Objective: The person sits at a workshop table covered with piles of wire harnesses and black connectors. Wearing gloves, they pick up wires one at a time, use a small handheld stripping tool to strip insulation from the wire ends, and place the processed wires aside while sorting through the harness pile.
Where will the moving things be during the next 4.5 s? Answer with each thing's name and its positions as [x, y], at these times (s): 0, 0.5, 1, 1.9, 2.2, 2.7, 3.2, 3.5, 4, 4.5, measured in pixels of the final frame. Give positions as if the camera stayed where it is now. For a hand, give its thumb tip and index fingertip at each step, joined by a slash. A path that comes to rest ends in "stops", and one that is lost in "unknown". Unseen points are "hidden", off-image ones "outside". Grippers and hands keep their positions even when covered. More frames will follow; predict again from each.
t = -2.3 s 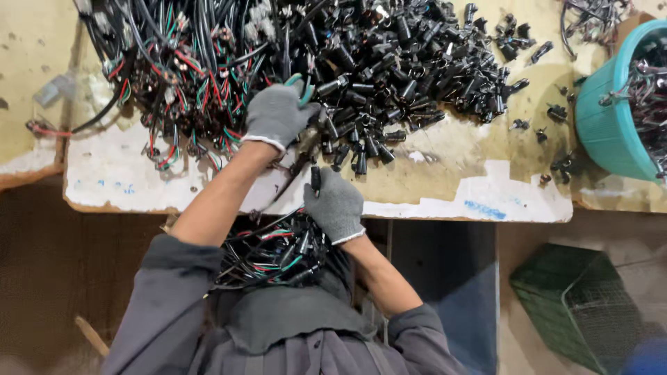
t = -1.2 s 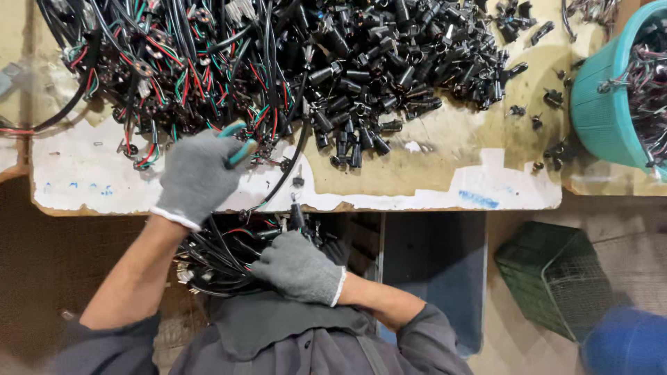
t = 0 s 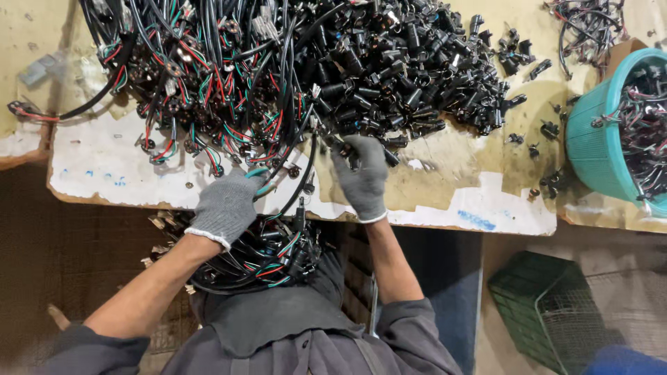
teal-handled pliers: [260, 181] [241, 173] [260, 195] [251, 178] [263, 215] [255, 199] [247, 182] [249, 186] [252, 184] [247, 201]
black socket connector: [349, 156] [309, 209] [302, 218] hidden hidden hidden hidden hidden hidden hidden
black socket connector: hidden hidden hidden hidden hidden [367, 153] [336, 196] [335, 189] [352, 203] [292, 233]
black wire harness: [287, 151] [292, 171] [307, 177] hidden hidden hidden hidden hidden hidden hidden
black wire harness: [304, 177] [304, 177] [304, 177] [304, 177] [307, 172] [296, 159] [303, 161] [305, 158] [306, 156] [335, 196]
left hand: [250, 194]/[263, 180] [274, 199]/[283, 177] [293, 214]/[277, 218] [265, 181]/[255, 176] [260, 219]/[259, 219] [261, 197]/[260, 187] [254, 190]/[251, 185] [258, 196]/[258, 187] [248, 195]/[256, 190] [271, 221]/[276, 209]
right hand: [331, 152]/[346, 139] [286, 222]/[294, 202] [281, 235]/[287, 212] [333, 197]/[343, 179] [329, 169]/[340, 152] [348, 149]/[363, 140] [335, 181]/[324, 190] [315, 199]/[318, 196] [334, 196]/[339, 192] [274, 251]/[268, 217]

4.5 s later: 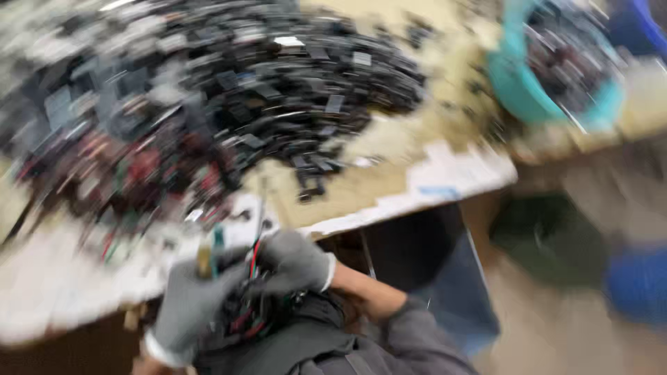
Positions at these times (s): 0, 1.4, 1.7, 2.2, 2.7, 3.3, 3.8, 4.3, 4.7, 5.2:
teal-handled pliers: [211, 255] [180, 190] [197, 251] [204, 227] [203, 226] [125, 221] [215, 246] [148, 291] [172, 250] [170, 231]
black socket connector: hidden [296, 181] [288, 183] [305, 181] [268, 237] [258, 260] [268, 258] [258, 280] hidden hidden
black wire harness: hidden hidden hidden [216, 186] [221, 188] [189, 175] [241, 206] [234, 248] [227, 312] hidden
left hand: [240, 266]/[242, 251] [202, 184]/[192, 188] [207, 258]/[200, 258] [222, 234]/[210, 233] [215, 232]/[213, 223] [175, 233]/[181, 212] [253, 256]/[256, 240] [162, 289]/[205, 288] [204, 243]/[203, 255] [203, 240]/[198, 235]
right hand: [250, 293]/[235, 263] [291, 193]/[297, 167] [285, 192]/[289, 174] [302, 184]/[304, 166] [257, 248]/[259, 228] [252, 268]/[252, 246] [255, 293]/[242, 241] [254, 293]/[265, 273] [282, 357]/[259, 320] [319, 202]/[328, 190]

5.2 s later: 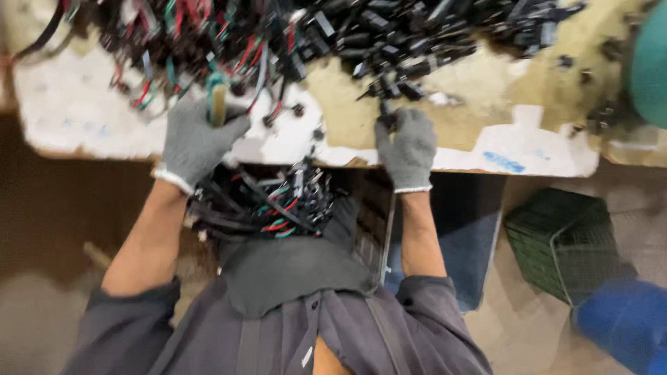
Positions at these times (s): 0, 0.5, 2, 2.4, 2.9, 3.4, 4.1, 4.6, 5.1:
teal-handled pliers: [217, 99] [242, 135] [270, 113] [241, 121] [185, 117] [299, 218] [258, 113] [265, 118] [272, 138]
black socket connector: [388, 117] [369, 128] hidden [331, 158] [318, 160] hidden hidden hidden hidden
black socket connector: hidden hidden hidden hidden hidden hidden [307, 82] [358, 144] [310, 168]
black wire harness: hidden [302, 92] [283, 79] [287, 94] [319, 98] [217, 166] hidden hidden hidden
black wire harness: hidden hidden hidden hidden hidden hidden [268, 65] [279, 66] [307, 104]
left hand: [249, 122]/[244, 115] [271, 134]/[258, 143] [258, 128]/[272, 117] [279, 150]/[289, 133] [250, 141]/[254, 125] [313, 251]/[317, 238] [273, 120]/[254, 122] [264, 136]/[269, 124] [298, 161]/[303, 137]
right hand: [380, 123]/[396, 112] [388, 121]/[381, 114] unknown

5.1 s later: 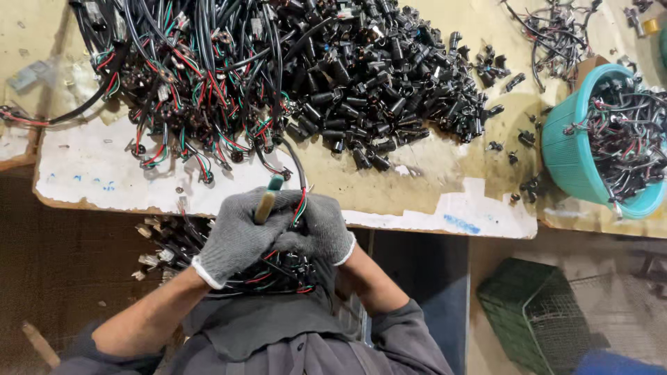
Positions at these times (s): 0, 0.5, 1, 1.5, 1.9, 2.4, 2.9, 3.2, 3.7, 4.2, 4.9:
teal-handled pliers: [268, 198] [247, 227] [299, 162] [241, 191] [239, 183] [207, 165] [271, 200] [292, 191] [189, 199] [216, 146] [239, 94]
black socket connector: hidden hidden hidden [340, 144] [368, 156] [313, 215] [348, 212] [349, 218] [326, 214] [263, 180] [288, 195]
black wire harness: [299, 172] [269, 183] [265, 268] hidden hidden hidden hidden hidden hidden hidden hidden
black wire harness: hidden hidden hidden [254, 162] [252, 149] [258, 142] [260, 166] [256, 163] [261, 166] [258, 153] [276, 158]
left hand: [289, 217]/[294, 198] [273, 241]/[274, 246] [310, 175]/[294, 176] [251, 198]/[251, 188] [243, 197]/[240, 183] [249, 186]/[252, 162] [277, 208]/[271, 194] [288, 207]/[278, 201] [208, 203]/[205, 188] [240, 149]/[229, 143] [254, 103]/[243, 103]
right hand: [276, 248]/[283, 204] [277, 263]/[279, 239] [288, 266]/[294, 240] [326, 144]/[342, 142] [388, 155]/[370, 147] [288, 220]/[302, 201] [337, 207]/[339, 210] [337, 213]/[344, 213] [309, 208]/[322, 207] [258, 178]/[267, 168] [285, 197]/[292, 185]

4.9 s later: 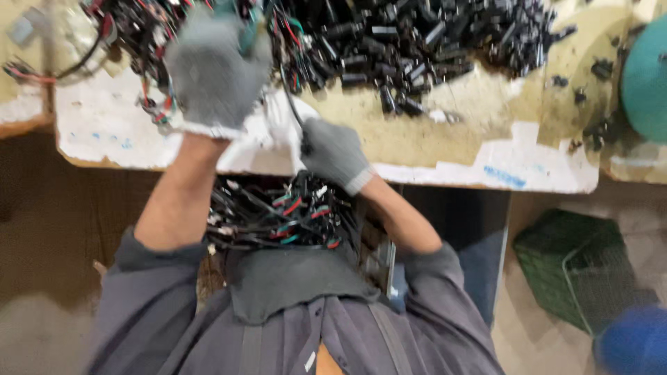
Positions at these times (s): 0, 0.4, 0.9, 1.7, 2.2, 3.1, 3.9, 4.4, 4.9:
teal-handled pliers: [240, 26] [297, 76] [240, 108] [272, 136] [278, 159] [203, 55] hidden hidden [301, 45]
black socket connector: [306, 146] [537, 245] [460, 217] [364, 182] [318, 181] [311, 182] hidden hidden hidden
black socket connector: hidden hidden hidden hidden hidden hidden hidden [342, 102] [381, 110]
black wire harness: [291, 104] [489, 199] hidden hidden hidden hidden hidden hidden hidden
black wire harness: hidden hidden [308, 90] [304, 99] [326, 119] [285, 144] hidden hidden hidden
bunch of wire harnesses: hidden hidden hidden hidden hidden [251, 39] [260, 43] [265, 44] [304, 102]
left hand: [258, 37]/[246, 37] [303, 103]/[292, 99] [270, 120]/[255, 113] [276, 143]/[281, 133] [306, 174]/[311, 150] [250, 75]/[234, 66] unknown
right hand: [304, 148]/[311, 134] [491, 219]/[518, 221] unknown

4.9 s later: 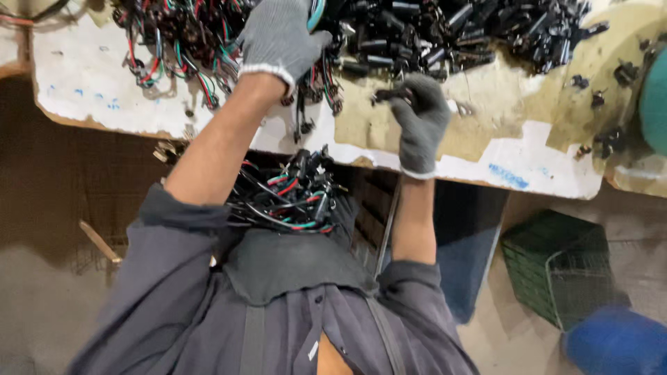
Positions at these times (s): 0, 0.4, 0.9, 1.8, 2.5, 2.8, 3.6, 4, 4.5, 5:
teal-handled pliers: [315, 12] [302, 113] [244, 105] [267, 134] [224, 177] [289, 186] [265, 118] [273, 109] [217, 104] [289, 151]
black socket connector: [394, 95] [378, 145] [356, 148] [311, 173] hidden hidden hidden hidden hidden hidden
black socket connector: hidden hidden hidden hidden hidden hidden hidden [405, 111] [327, 159] [323, 174]
bunch of wire harnesses: [313, 78] [297, 51] stops
black wire harness: hidden hidden [274, 82] [329, 114] [323, 126] [225, 111] hidden hidden hidden hidden
black wire harness: hidden hidden hidden hidden hidden hidden [292, 81] [292, 70] [296, 102] [319, 111]
left hand: [332, 29]/[307, 11] [318, 124]/[292, 113] [256, 114]/[253, 102] [292, 154]/[302, 136] [279, 205]/[274, 186] [312, 206]/[305, 193] [277, 124]/[273, 114] [277, 119]/[279, 111] [267, 136]/[273, 111] [310, 166]/[319, 142]
right hand: [388, 101]/[401, 85] [396, 124]/[381, 127] [338, 149]/[347, 137] [287, 198]/[290, 140] [288, 197]/[294, 168] [288, 212]/[287, 199] [344, 75]/[355, 68] [383, 105]/[389, 101] [313, 158]/[324, 148] [304, 197]/[314, 155]

